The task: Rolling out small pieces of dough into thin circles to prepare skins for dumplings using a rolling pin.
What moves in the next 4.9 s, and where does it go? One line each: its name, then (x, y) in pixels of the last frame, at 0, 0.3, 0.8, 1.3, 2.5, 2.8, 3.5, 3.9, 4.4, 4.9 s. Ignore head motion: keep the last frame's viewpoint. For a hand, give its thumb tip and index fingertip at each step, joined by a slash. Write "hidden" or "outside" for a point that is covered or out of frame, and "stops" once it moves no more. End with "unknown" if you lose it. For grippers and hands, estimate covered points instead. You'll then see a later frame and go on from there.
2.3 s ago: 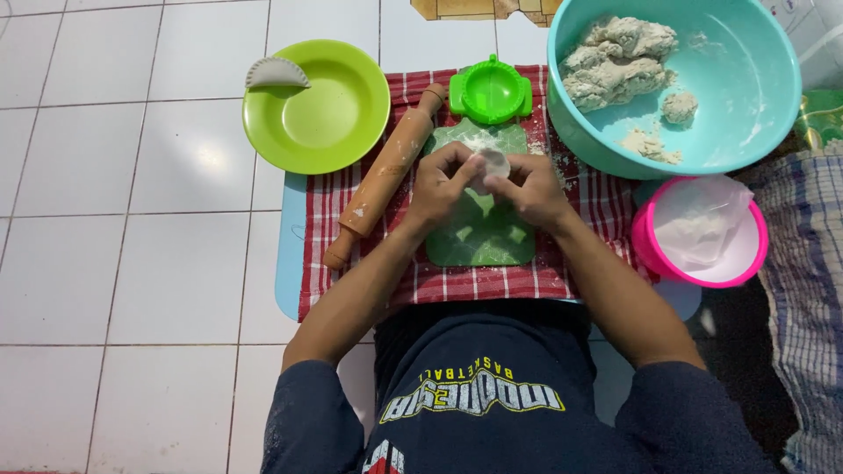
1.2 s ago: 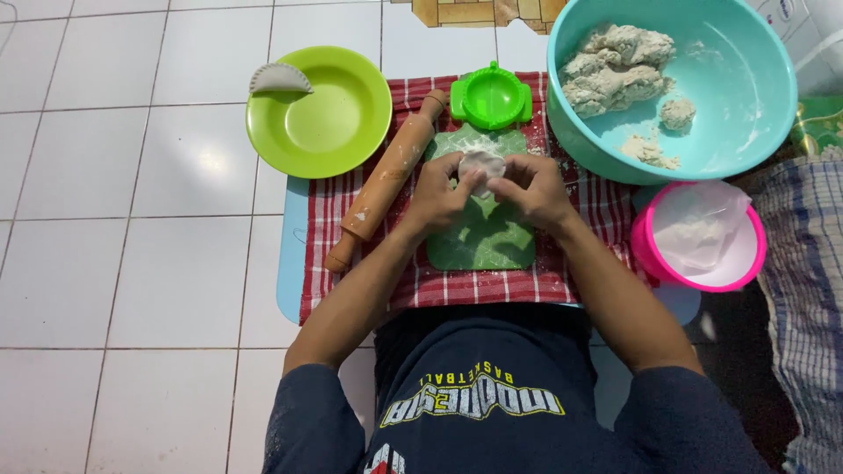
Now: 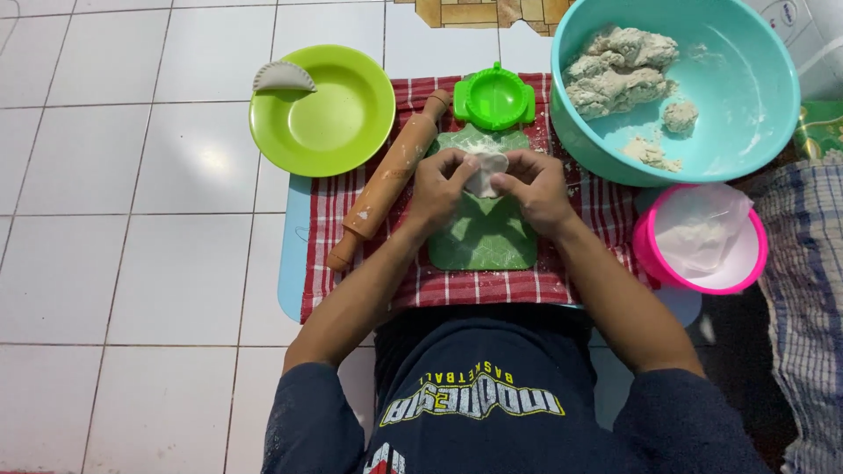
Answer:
small white dough piece: (485, 172) (490, 170) (488, 167) (486, 155) (500, 264) (505, 262) (503, 119) (506, 96) (505, 92) (501, 91)
left hand: (476, 158)/(478, 166) (481, 161)/(482, 155) (490, 169)/(478, 147) (481, 157)/(472, 149) (508, 257)/(504, 250) (503, 265)/(506, 249) (509, 121)/(515, 98) (508, 102)/(504, 82) (509, 91)/(505, 83) (499, 97)/(498, 83)
right hand: (490, 174)/(492, 164) (497, 168)/(496, 160) (500, 161)/(494, 157) (483, 171)/(493, 142) (506, 275)/(505, 258) (506, 276)/(509, 256) (510, 123)/(509, 121) (511, 101)/(513, 87) (505, 113)/(514, 71) (507, 104)/(508, 78)

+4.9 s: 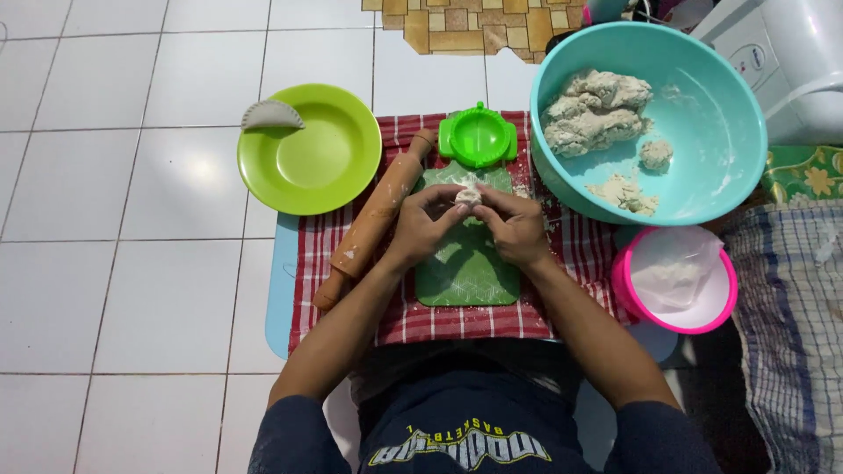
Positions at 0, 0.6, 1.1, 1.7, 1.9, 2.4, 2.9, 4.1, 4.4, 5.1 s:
small white dough piece: (469, 195) (469, 204) (468, 205) (471, 211) (474, 209) (470, 218) (472, 210) (473, 218) (469, 238) (477, 215)
left hand: (467, 204)/(466, 188) (476, 208)/(470, 189) (458, 199)/(460, 206) (473, 217)/(472, 192) (478, 215)/(474, 199) (470, 209)/(469, 201) (473, 206)/(471, 200) (463, 202)/(464, 215) (471, 214)/(461, 230) (475, 213)/(469, 217)
right hand: (475, 204)/(476, 182) (476, 201)/(478, 190) (472, 213)/(473, 188) (473, 217)/(474, 196) (475, 215)/(476, 196) (471, 208)/(470, 202) (473, 208)/(472, 205) (477, 210)/(474, 227) (471, 225)/(476, 246) (474, 228)/(476, 224)

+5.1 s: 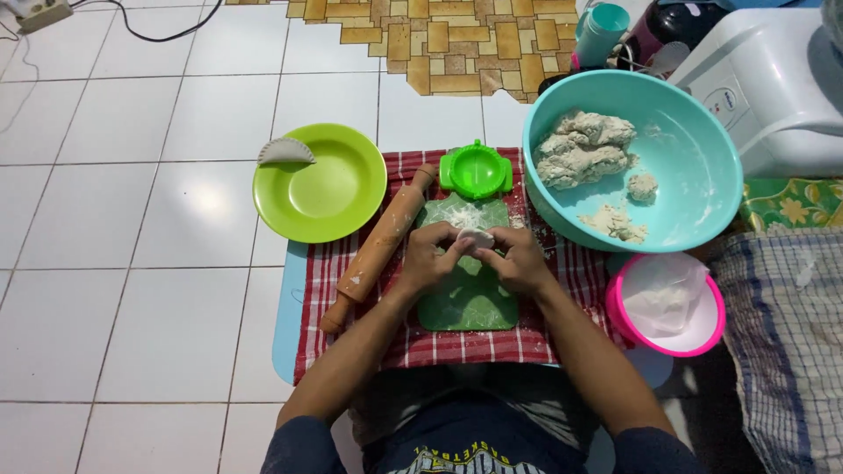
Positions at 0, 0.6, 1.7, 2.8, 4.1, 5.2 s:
small white dough piece: (476, 240) (471, 248) (476, 241) (467, 263) (471, 237) (477, 237)
left hand: (473, 237)/(468, 241) (473, 245)/(467, 248) (468, 238)/(469, 234) (466, 229)/(451, 254) (464, 235)/(466, 222) (473, 234)/(479, 223)
right hand: (472, 252)/(474, 248) (472, 254)/(473, 258) (480, 231)/(478, 225) (465, 248)/(464, 253) (478, 236)/(474, 225) (465, 241)/(472, 228)

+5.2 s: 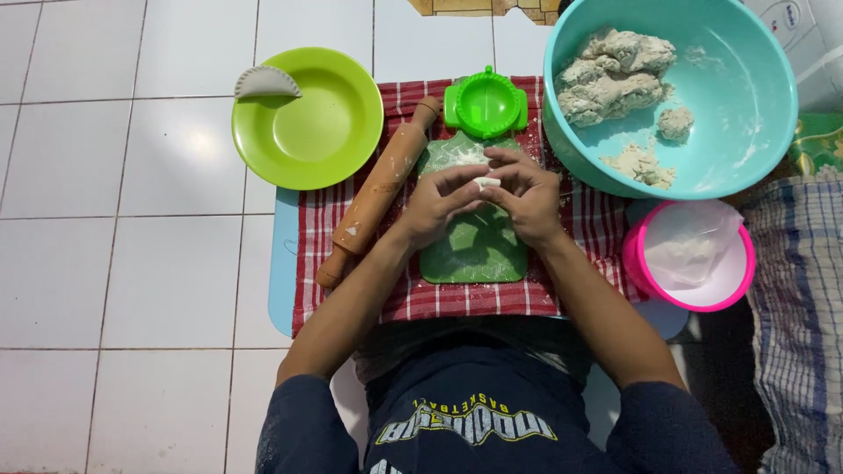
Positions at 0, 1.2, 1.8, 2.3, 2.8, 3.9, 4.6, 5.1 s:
small white dough piece: (487, 183) hidden (437, 196) (476, 187) (474, 176) (475, 187) (477, 178) (475, 186)
left hand: (484, 180)/(490, 166) (453, 155)/(458, 204) (427, 141)/(448, 171) (473, 175)/(479, 172) (479, 175)/(474, 171) (472, 173)/(474, 170) (480, 176)/(475, 173) (479, 182)/(474, 179)
right hand: (474, 187)/(483, 172) (443, 215)/(452, 204) (450, 212)/(458, 195) (464, 196)/(471, 165) (472, 185)/(471, 169) (469, 194)/(474, 169) (478, 179)/(479, 167) (480, 177)/(476, 175)

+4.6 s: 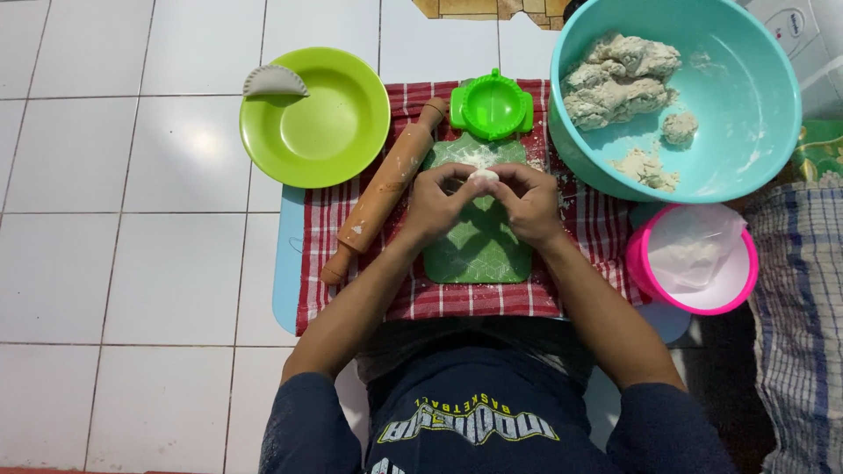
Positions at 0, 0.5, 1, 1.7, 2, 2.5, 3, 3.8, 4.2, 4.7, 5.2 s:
small white dough piece: (483, 178) (481, 186) (492, 192) (490, 183) (488, 187) (491, 194) (492, 188) (485, 205) (483, 195) (484, 191) (454, 163)
left hand: (486, 176)/(481, 172) (484, 182)/(480, 179) (486, 182)/(486, 184) (483, 184)/(476, 189) (483, 180)/(484, 178) (488, 185)/(485, 190) (482, 176)/(480, 194) (484, 182)/(468, 202) (475, 170)/(468, 202) (485, 193)/(475, 198) (453, 160)/(449, 160)
right hand: (484, 178)/(485, 167) (487, 177)/(482, 174) (483, 193)/(486, 200) (482, 185)/(488, 206) (483, 192)/(490, 201) (487, 201)/(495, 214) (485, 194)/(492, 209) (478, 206)/(496, 221) (487, 196)/(489, 205) (487, 188)/(490, 186) (492, 183)/(485, 169)

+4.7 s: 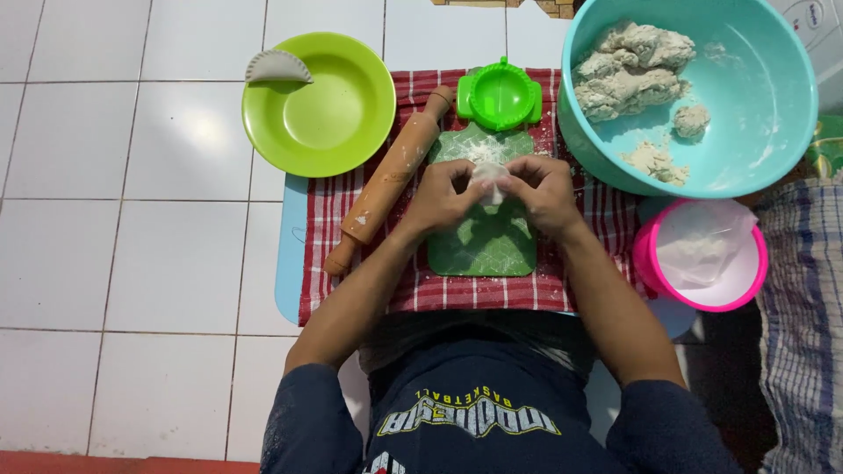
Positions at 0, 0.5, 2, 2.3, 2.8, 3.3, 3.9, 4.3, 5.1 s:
small white dough piece: (490, 182) (459, 152) (447, 150) (433, 144) (430, 147) (428, 146) (426, 153) (441, 159) (448, 164)
left hand: (491, 183)/(480, 188) (459, 149)/(455, 149) (458, 153)/(447, 128) (446, 147)/(432, 127) (440, 145)/(425, 125) (437, 147)/(423, 129) (438, 151)/(425, 132) (450, 159)/(444, 139) (458, 165)/(455, 147)
right hand: (493, 178)/(496, 176) (497, 173)/(491, 159) (487, 176)/(487, 177) (490, 197)/(486, 196) (480, 210)/(478, 198) (531, 176)/(530, 172) (464, 171)/(464, 177) (493, 165)/(477, 162) (497, 196)/(487, 199)

